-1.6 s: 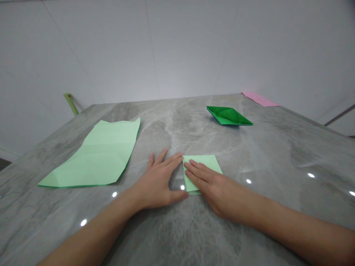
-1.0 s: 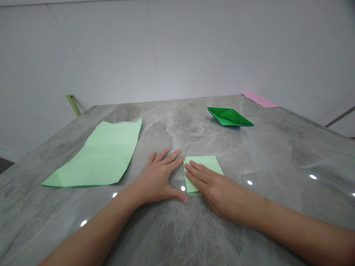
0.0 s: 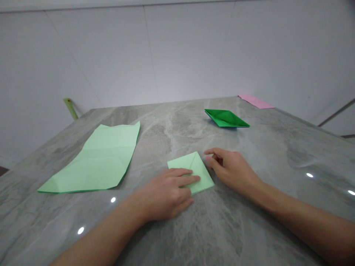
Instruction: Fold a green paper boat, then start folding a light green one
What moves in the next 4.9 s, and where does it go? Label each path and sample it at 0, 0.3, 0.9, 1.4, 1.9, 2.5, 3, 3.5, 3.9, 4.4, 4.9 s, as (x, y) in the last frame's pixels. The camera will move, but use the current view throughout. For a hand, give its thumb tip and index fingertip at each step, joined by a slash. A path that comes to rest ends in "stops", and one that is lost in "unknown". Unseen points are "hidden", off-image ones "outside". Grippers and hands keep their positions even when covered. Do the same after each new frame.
small folded light green paper: (191, 173) (198, 187) (205, 196) (203, 193) (198, 182) (196, 178) (198, 178) (201, 190) (203, 190) (202, 188) (201, 184)
left hand: (195, 201)/(189, 202) (201, 206)/(197, 213) (197, 195)/(201, 176) (192, 187)/(197, 169) (185, 186)/(202, 177) (214, 189)/(204, 164) (211, 194)/(199, 160) (214, 220)/(208, 167) (196, 207)/(198, 167) (179, 193)/(206, 200) (178, 171)/(183, 161)
right hand: (207, 158)/(204, 157) (199, 170)/(200, 177) (201, 170)/(206, 180) (201, 168)/(206, 177) (200, 164)/(204, 170) (204, 160)/(202, 150) (196, 182)/(199, 147) (194, 191)/(199, 143) (196, 190)/(202, 141) (200, 183)/(204, 141) (199, 187)/(190, 153)

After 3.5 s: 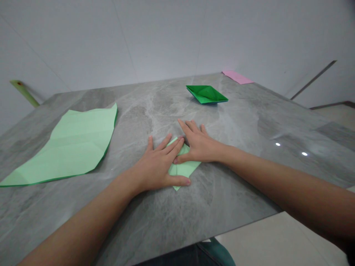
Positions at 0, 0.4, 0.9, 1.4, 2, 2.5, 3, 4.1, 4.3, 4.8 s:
small folded light green paper: (179, 161) (182, 161) (180, 159) (179, 156) (186, 157) (189, 158) (186, 146) (184, 151) (184, 152) (184, 155)
left hand: (190, 182)/(186, 140) (175, 175)/(176, 141) (159, 166)/(183, 168) (157, 147)/(163, 137) (162, 158)/(162, 158) (163, 154)/(163, 156) (180, 163)/(180, 146) (170, 163)/(178, 148) (170, 164)/(178, 148) (173, 159)/(182, 150)
right hand: (173, 163)/(178, 119) (175, 161)/(181, 117) (179, 155)/(183, 117) (178, 158)/(169, 129) (178, 161)/(172, 155) (175, 156)/(178, 152) (176, 144)/(175, 141) (188, 126)/(188, 120) (186, 129)/(188, 120) (185, 130)/(186, 120)

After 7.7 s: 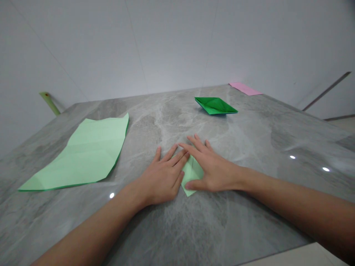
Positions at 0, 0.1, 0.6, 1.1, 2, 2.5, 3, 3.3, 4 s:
small folded light green paper: (194, 168) (193, 169) (194, 168) (194, 168) (193, 168) (190, 168) (189, 173) (189, 171) (172, 134)
right hand: (186, 190)/(180, 144) (186, 198)/(179, 145) (187, 165)/(193, 130) (188, 158)/(193, 131) (191, 144)/(193, 125) (193, 143)/(187, 142) (190, 154)/(194, 151) (191, 152)/(195, 152) (196, 129)/(197, 143)

